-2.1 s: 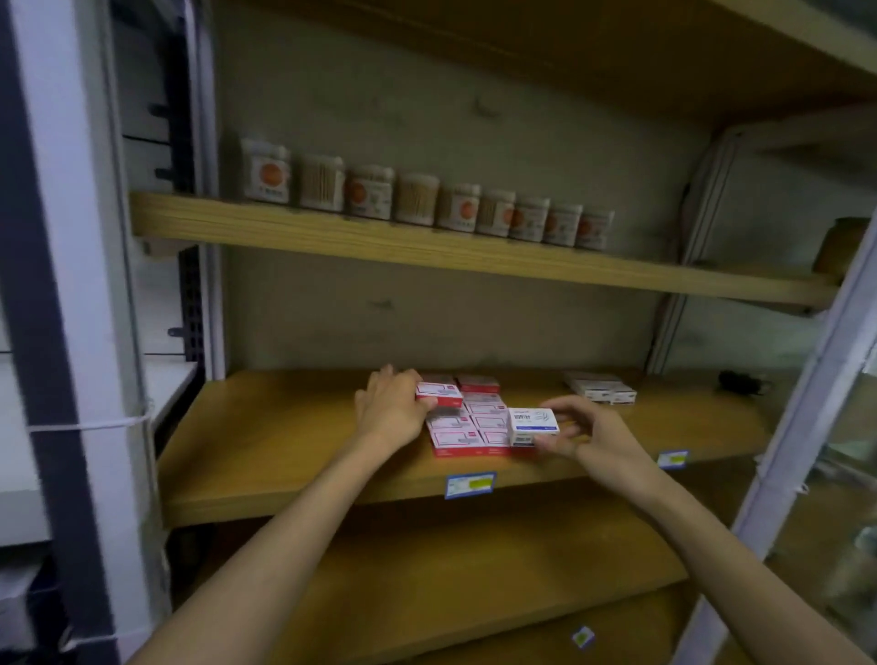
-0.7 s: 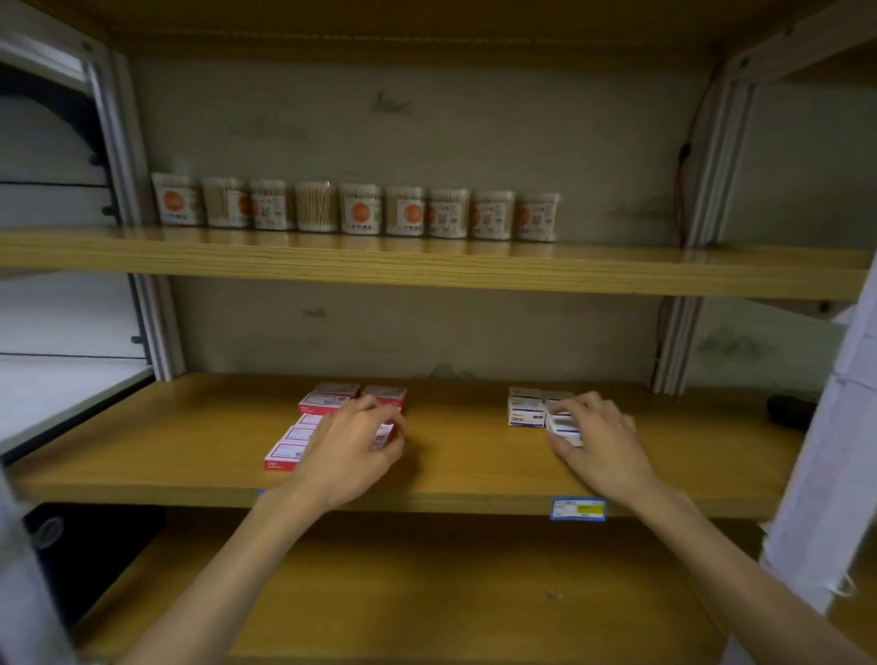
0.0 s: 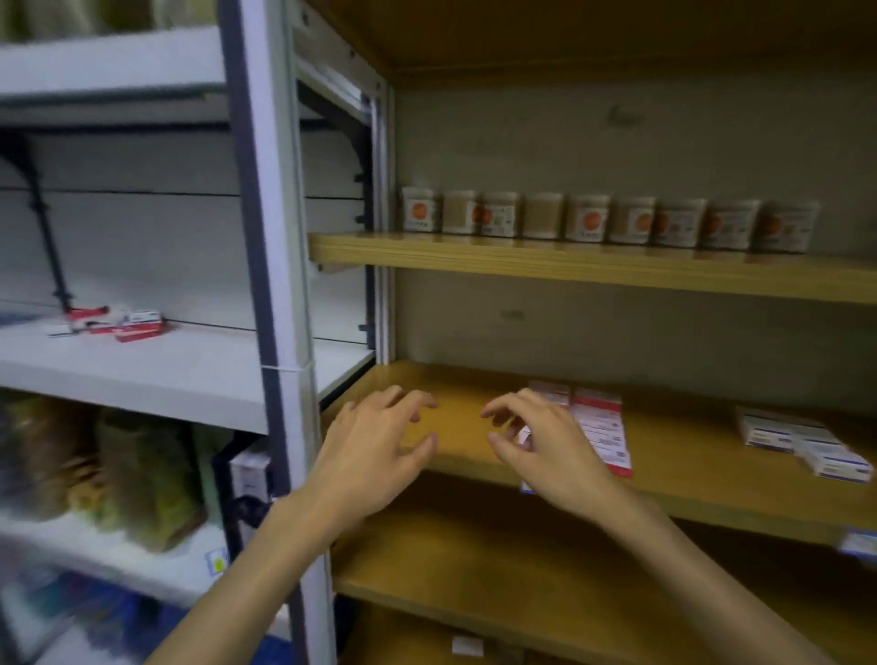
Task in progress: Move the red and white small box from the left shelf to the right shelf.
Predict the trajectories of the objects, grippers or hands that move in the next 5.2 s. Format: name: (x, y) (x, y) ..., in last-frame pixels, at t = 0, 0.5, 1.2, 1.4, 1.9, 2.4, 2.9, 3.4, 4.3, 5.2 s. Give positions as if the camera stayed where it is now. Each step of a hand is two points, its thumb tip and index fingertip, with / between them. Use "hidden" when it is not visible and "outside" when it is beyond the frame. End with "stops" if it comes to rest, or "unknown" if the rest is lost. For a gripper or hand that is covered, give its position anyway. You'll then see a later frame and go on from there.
white and blue small box: hidden (59, 327) (59, 327) (59, 327) (49, 325) (23, 335) (2, 329) (7, 317) (129, 426) (431, 394)
red and white small box: (88, 313) (88, 313) (88, 313) (88, 313) (88, 313) (76, 324) (77, 327) (80, 323) (216, 444) (588, 401)
left hand: (440, 429)/(441, 396) (152, 415)/(165, 399) (44, 358)/(59, 350) (35, 344)/(41, 337) (47, 324)/(35, 318) (19, 339)/(18, 326) (4, 337)/(16, 328) (16, 332)/(38, 313) (160, 454)/(186, 426) (459, 416)/(463, 386)
right hand: (486, 434)/(478, 418) (186, 396)/(173, 386) (107, 323)/(99, 318) (103, 322)/(96, 319) (97, 324)/(86, 321) (71, 318)/(85, 303) (58, 332)/(77, 314) (59, 334)/(74, 317) (189, 466)/(221, 427) (579, 409)/(603, 394)

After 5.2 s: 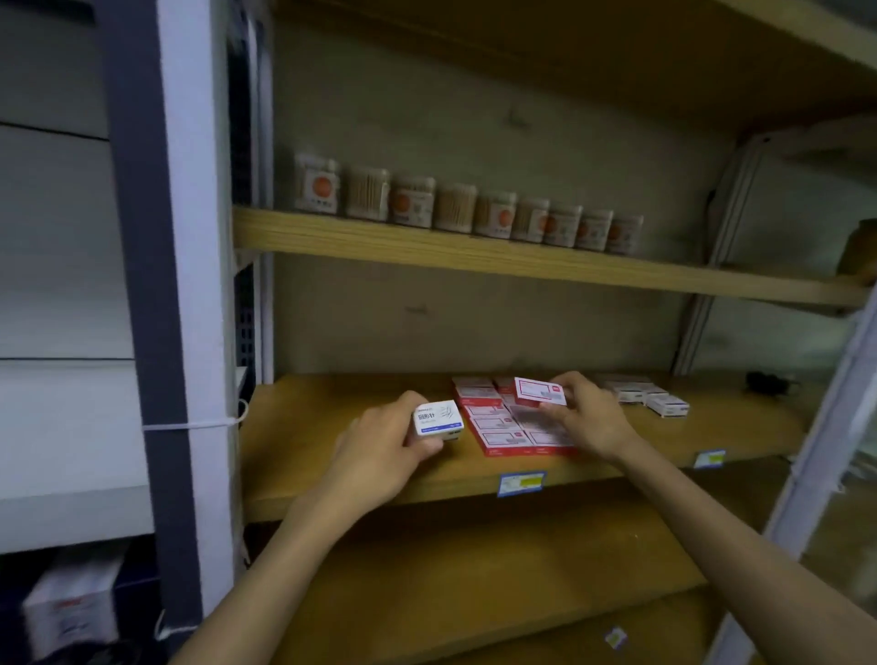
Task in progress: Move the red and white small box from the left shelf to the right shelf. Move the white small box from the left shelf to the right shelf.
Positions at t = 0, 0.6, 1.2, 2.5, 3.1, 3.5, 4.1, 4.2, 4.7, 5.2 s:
white and blue small box: (438, 418) (508, 390) (642, 411) stops
left hand: (445, 435)/(435, 399) (517, 403)/(499, 377) (648, 418)/(623, 397) (400, 468)/(382, 438) outside outside outside outside outside outside
right hand: (539, 401)/(551, 383) (534, 401)/(543, 380) (686, 396)/(661, 379) (401, 467)/(386, 457) outside outside outside outside outside outside

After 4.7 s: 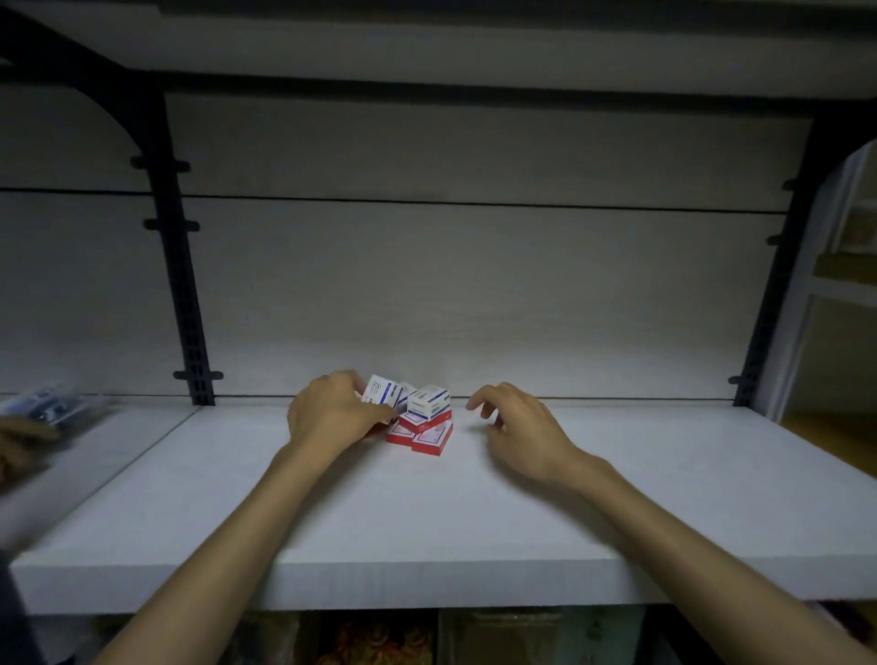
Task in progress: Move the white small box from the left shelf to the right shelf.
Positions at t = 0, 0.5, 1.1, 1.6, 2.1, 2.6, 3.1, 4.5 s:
white and blue small box: (382, 394) (360, 411) (488, 445) outside outside outside outside outside
white and blue small box: (428, 400) (429, 409) (555, 453) outside outside outside outside outside
left hand: (396, 408)/(368, 398) (367, 431)/(357, 404) (491, 476)/(490, 434) outside outside outside outside outside
right hand: (502, 430)/(471, 408) (430, 427)/(427, 392) (552, 476)/(555, 441) outside outside outside outside outside

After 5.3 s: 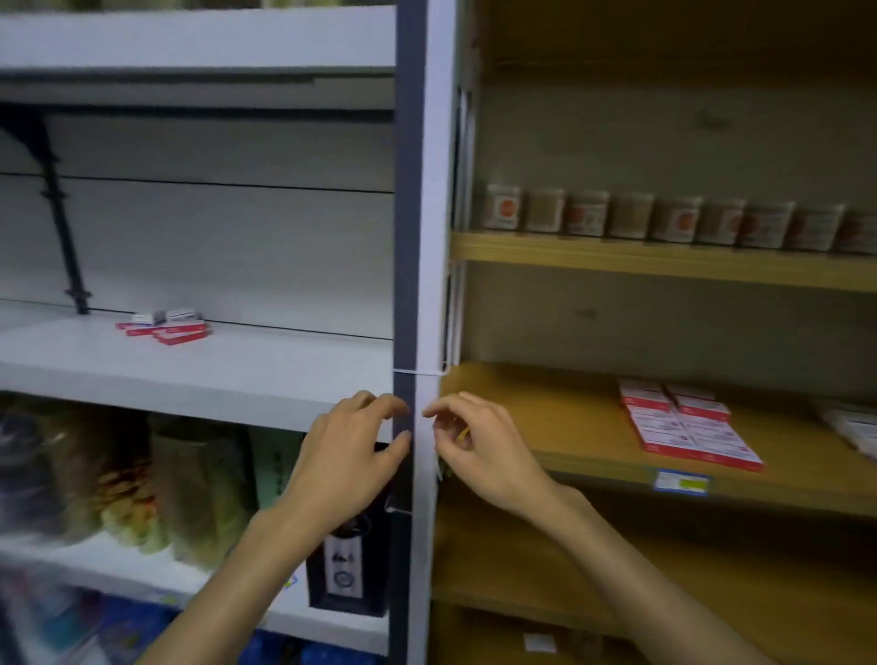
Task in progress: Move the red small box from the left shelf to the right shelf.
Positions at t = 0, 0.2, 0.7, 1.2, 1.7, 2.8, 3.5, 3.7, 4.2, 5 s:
red and white small box: (184, 326) (184, 326) (184, 326) (184, 326) (187, 324) (136, 303) (190, 356) (225, 386) (405, 459) (641, 412)
red and white small box: (182, 336) (182, 336) (182, 336) (182, 336) (182, 336) (159, 340) (209, 357) (253, 390) (464, 470) (725, 423)
left hand: (411, 428)/(410, 405) (317, 411)/(319, 389) (198, 364)/(204, 347) (124, 335)/(128, 328) (166, 314)/(156, 317) (108, 306)/(121, 301) (154, 360)/(175, 343) (186, 400)/(208, 376) (381, 481)/(397, 442) (639, 417)/(630, 395)
right hand: (436, 429)/(420, 416) (340, 415)/(328, 402) (229, 358)/(230, 343) (182, 338)/(191, 326) (161, 335)/(199, 317) (143, 348)/(162, 339) (191, 373)/(214, 347) (233, 411)/(258, 377) (446, 503)/(468, 452) (717, 434)/(726, 409)

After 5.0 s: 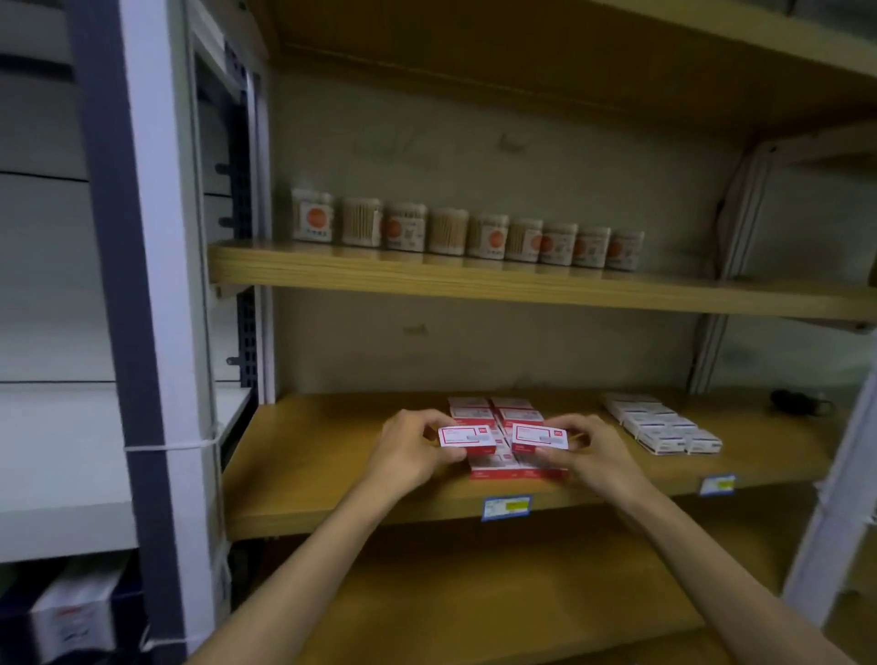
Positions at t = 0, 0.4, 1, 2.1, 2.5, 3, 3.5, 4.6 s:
left hand: (464, 446)/(456, 422) (482, 434)/(472, 413) (480, 434)/(471, 415) outside outside outside outside outside
right hand: (534, 452)/(540, 424) (538, 442)/(540, 421) (526, 437)/(531, 426) outside outside outside outside outside

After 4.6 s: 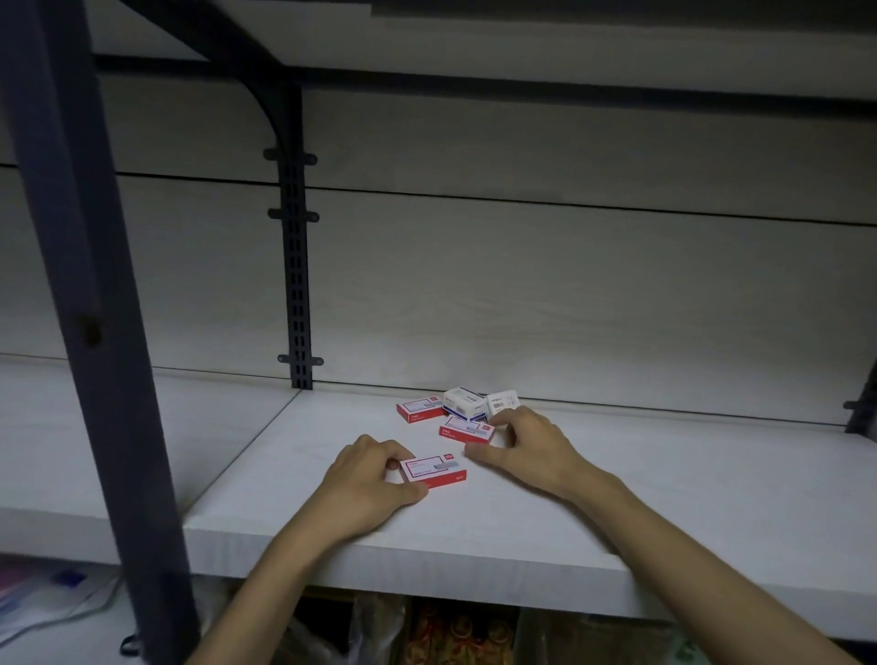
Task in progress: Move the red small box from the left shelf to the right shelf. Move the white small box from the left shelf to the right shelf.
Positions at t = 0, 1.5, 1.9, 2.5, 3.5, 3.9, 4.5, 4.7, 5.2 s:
red and white small box: (433, 472) outside outside outside outside outside outside outside hidden
red and white small box: (467, 431) outside outside outside outside outside outside hidden hidden
left hand: (429, 480)/(420, 454) outside outside outside outside outside outside outside (849, 607)/(782, 553)
right hand: (467, 443)/(486, 424) outside outside outside outside outside outside outside outside/(876, 546)

